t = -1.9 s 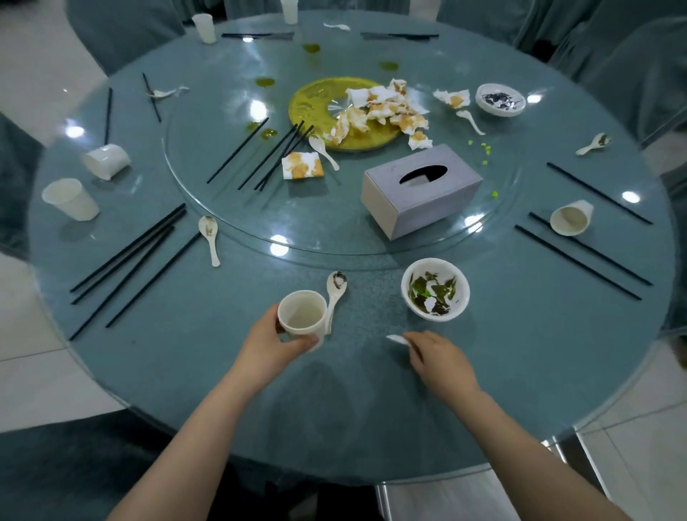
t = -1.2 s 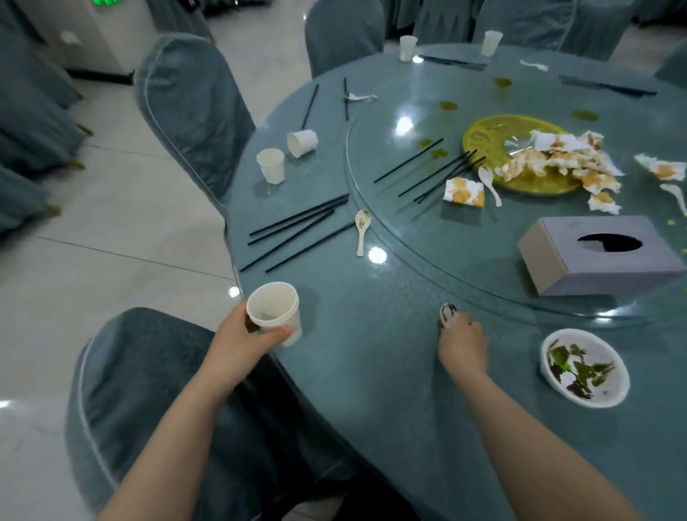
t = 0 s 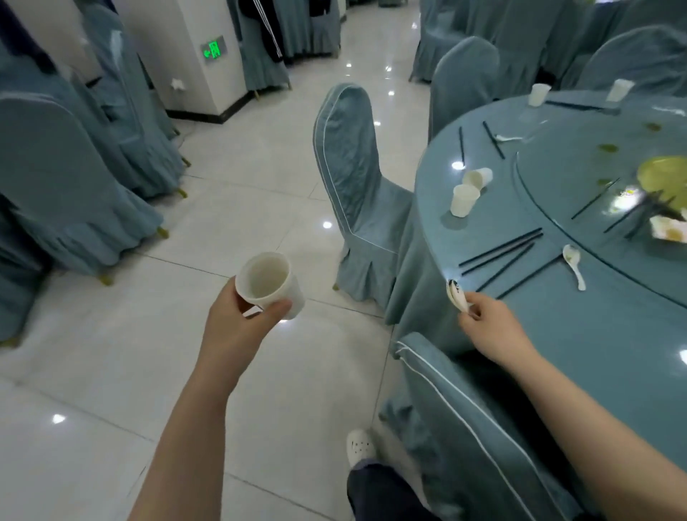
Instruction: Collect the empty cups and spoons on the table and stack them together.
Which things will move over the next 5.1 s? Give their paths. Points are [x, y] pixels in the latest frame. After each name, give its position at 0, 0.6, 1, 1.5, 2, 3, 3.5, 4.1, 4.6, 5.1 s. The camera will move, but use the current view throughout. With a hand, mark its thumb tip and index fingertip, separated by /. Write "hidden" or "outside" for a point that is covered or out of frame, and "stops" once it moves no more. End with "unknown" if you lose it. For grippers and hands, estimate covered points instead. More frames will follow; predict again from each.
white cup: [269, 285] [328, 159] [396, 136] [465, 165] [469, 195] [420, 126] [427, 103] [439, 102] [389, 68] [340, 46]
white cup: [464, 200] [464, 200] [464, 200] [464, 200] [460, 205] [414, 140] [422, 117] [435, 115] [389, 86] [340, 62]
white soup spoon: [457, 297] [436, 228] [469, 225] [544, 259] [574, 256] [497, 197] [488, 175] [499, 153] [448, 100] [423, 110]
left hand: [288, 304]/[272, 277] [334, 175]/[331, 154] [396, 149]/[400, 125] [464, 178]/[469, 158] [461, 212]/[472, 191] [419, 143]/[425, 125] [426, 118]/[429, 101] [438, 116]/[440, 100] [391, 83]/[391, 66] [341, 63]/[342, 41]
right hand: [466, 315]/[457, 314] [439, 237]/[433, 227] [468, 233]/[467, 224] [541, 278]/[532, 269] [579, 269]/[573, 268] [494, 207]/[497, 205] [480, 180]/[494, 179] [493, 161]/[494, 161] [447, 110]/[447, 111] [419, 118]/[417, 123]

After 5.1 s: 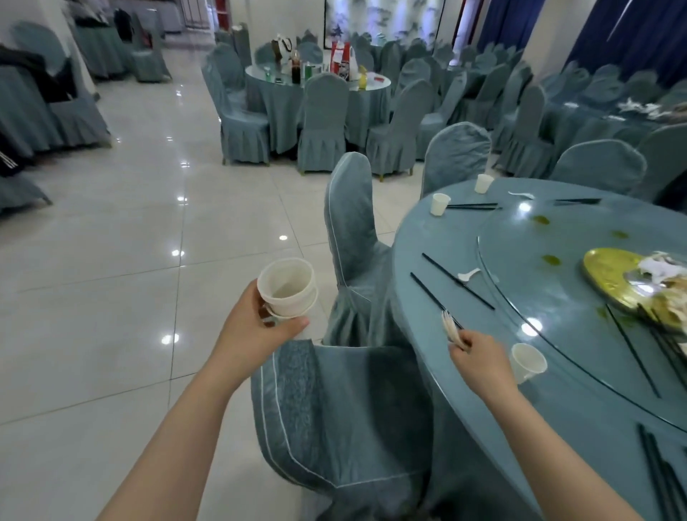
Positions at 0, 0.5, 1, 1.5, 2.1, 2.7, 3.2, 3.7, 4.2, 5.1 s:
white cup: [288, 287] [376, 291] [312, 270] [111, 295] [57, 242] [213, 154] [319, 128] [381, 152] [435, 162] [446, 187]
white cup: [293, 310] [385, 317] [305, 292] [87, 311] [47, 256] [207, 163] [312, 138] [374, 160] [429, 170] [443, 192]
white cup: [526, 362] [523, 364] [398, 271] [152, 275] [77, 239] [230, 159] [339, 138] [398, 162] [441, 169] [448, 194]
white soup spoon: [453, 330] [515, 354] [413, 261] [151, 250] [119, 210] [282, 178] [360, 186] [423, 244] [473, 262] [459, 256]
white soup spoon: [468, 275] [468, 275] [468, 275] [468, 275] [468, 275] [468, 275] [468, 275] [468, 275] [467, 282] [449, 257]
left hand: [306, 320]/[286, 275] [387, 320]/[375, 284] [324, 295]/[301, 260] [112, 324]/[103, 281] [66, 254]/[52, 233] [217, 165]/[206, 130] [318, 140]/[322, 109] [377, 160]/[390, 140] [434, 169]/[439, 154] [448, 194]/[449, 181]
right hand: [455, 346]/[458, 356] [524, 369]/[527, 378] [410, 276]/[420, 286] [143, 271]/[156, 280] [120, 225]/[103, 218] [276, 187]/[276, 190] [351, 195]/[346, 193] [417, 254]/[411, 251] [475, 270]/[473, 264] [452, 257]/[459, 260]

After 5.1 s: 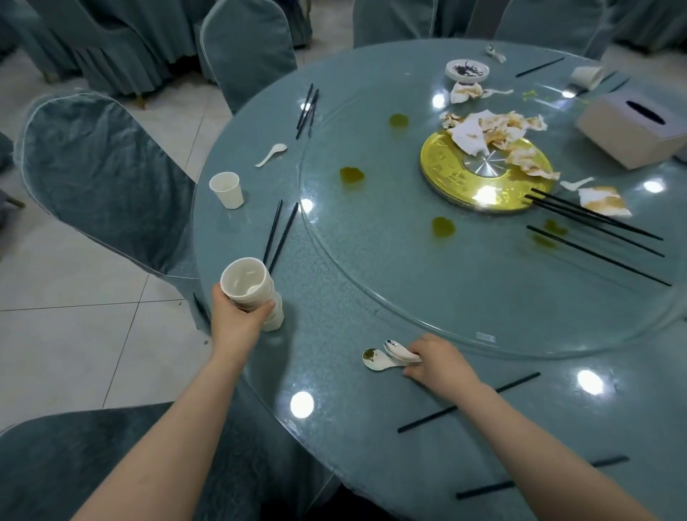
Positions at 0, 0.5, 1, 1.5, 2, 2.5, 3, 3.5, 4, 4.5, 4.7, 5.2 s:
white cup: [252, 295] [263, 311] [201, 343] outside outside outside outside [75, 111] [205, 144] [219, 165] [211, 148] [181, 95]
white cup: [261, 307] [266, 321] [211, 354] outside outside outside outside [77, 129] [200, 154] [214, 170] [207, 155] [181, 103]
white cup: [246, 281] [259, 299] [191, 332] outside outside outside outside [74, 98] [208, 136] [225, 160] [215, 143] [182, 87]
white cup: [270, 316] [273, 329] [229, 361] outside outside outside outside [96, 149] [207, 172] [200, 147] [197, 138] [191, 118]
white cup: [227, 190] [227, 190] [227, 190] [227, 190] [227, 190] [227, 190] [227, 190] [227, 190] [227, 190] [225, 191] [219, 178] [198, 131]
white soup spoon: [400, 351] [379, 361] [357, 373] [96, 481] outside outside [104, 219] [170, 205] [260, 211] [269, 204] [264, 190] [250, 151]
left hand: [274, 303]/[240, 281] [284, 322]/[256, 296] [229, 362]/[189, 326] outside outside outside outside [67, 129]/[92, 101] [202, 161]/[214, 133] [214, 180]/[230, 154] [206, 163]/[221, 142] [182, 109]/[192, 91]
right hand: [403, 368]/[407, 357] [390, 364]/[390, 355] [372, 380]/[373, 380] [115, 508]/[103, 497] outside outside [106, 235]/[101, 225] [160, 223]/[168, 211] [250, 224]/[256, 215] [260, 215]/[265, 206] [256, 202]/[260, 194] [246, 167]/[234, 165]

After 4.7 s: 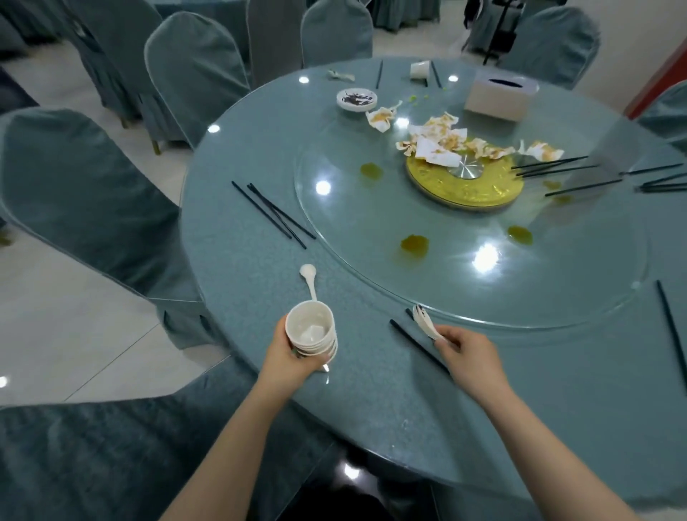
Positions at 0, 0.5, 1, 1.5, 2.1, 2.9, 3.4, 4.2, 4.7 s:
white cup: [312, 335] [189, 306] [145, 305] [119, 331] [91, 346] [79, 342] outside hidden outside
white cup: [316, 347] [201, 316] [159, 312] [140, 334] [115, 348] [104, 346] outside hidden outside
white cup: [310, 324] [179, 295] [134, 296] [105, 326] [74, 341] [59, 338] outside hidden outside
white cup: [272, 341] [210, 324] [170, 318] [153, 338] [132, 350] [124, 349] outside outside outside
white cup: [320, 359] [228, 331] [188, 330] [173, 349] [159, 357] [150, 354] outside outside outside
white soup spoon: [426, 323] [350, 299] [310, 269] [302, 272] [306, 275] [272, 291] [21, 443] outside outside
white soup spoon: [309, 278] [309, 278] [309, 278] [301, 273] [299, 278] [271, 293] hidden hidden hidden
left hand: [332, 357]/[312, 317] [219, 322]/[194, 290] [175, 318]/[141, 287] [152, 340]/[108, 317] [131, 355]/[86, 335] [120, 353]/[72, 332] outside unknown
right hand: [437, 341]/[423, 331] [359, 319]/[356, 328] [313, 281]/[314, 282] [307, 290]/[321, 276] [310, 291]/[322, 281] [290, 292]/[295, 300] [57, 447]/[57, 450] outside outside

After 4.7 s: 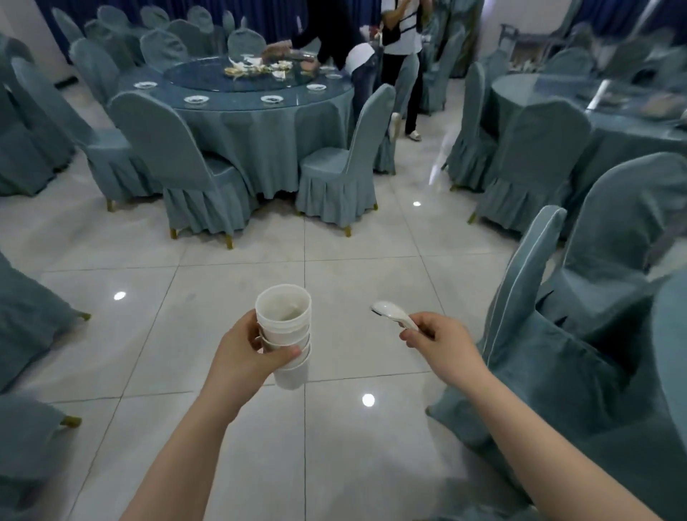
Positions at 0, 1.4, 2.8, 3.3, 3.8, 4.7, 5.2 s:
white cup: [286, 327] [583, 112] outside outside outside outside outside
white cup: [288, 345] [577, 119] outside outside outside outside outside
white cup: [283, 307] [590, 103] outside outside outside outside outside
white cup: [290, 361] [572, 125] outside outside outside outside outside
white cup: [291, 377] [567, 131] outside outside outside outside outside
white soup spoon: [393, 314] [626, 158] outside outside outside outside outside
left hand: [298, 350]/[287, 313] [577, 123]/[588, 107] outside outside outside outside outside
right hand: [404, 332]/[402, 335] [616, 171]/[611, 167] outside outside outside outside outside

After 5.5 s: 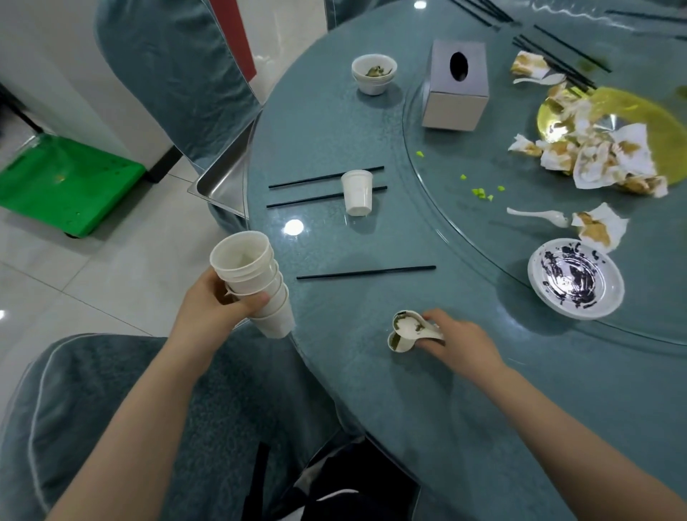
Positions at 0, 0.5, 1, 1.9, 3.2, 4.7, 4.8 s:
white cup: [249, 275] [245, 273] [197, 289] outside outside [310, 56] [316, 60]
white cup: [262, 295] [259, 294] [211, 310] outside outside [301, 68] [307, 71]
white cup: [242, 257] [238, 255] [187, 272] outside outside [318, 46] [325, 50]
white cup: [269, 309] [266, 307] [221, 325] outside outside [295, 74] [302, 77]
white cup: [277, 324] [273, 322] [231, 340] outside outside [289, 80] [296, 83]
white soup spoon: [415, 325] [407, 340] [379, 338] outside [145, 153] [368, 177] [363, 179]
left hand: [266, 296]/[253, 264] [263, 294]/[249, 263] [217, 311]/[198, 280] outside outside [297, 64]/[322, 59] [305, 68]/[328, 63]
right hand: [416, 336]/[421, 316] [424, 343]/[417, 331] [391, 340]/[392, 334] outside [141, 165]/[143, 166] [352, 186]/[374, 181] [353, 185]/[366, 187]

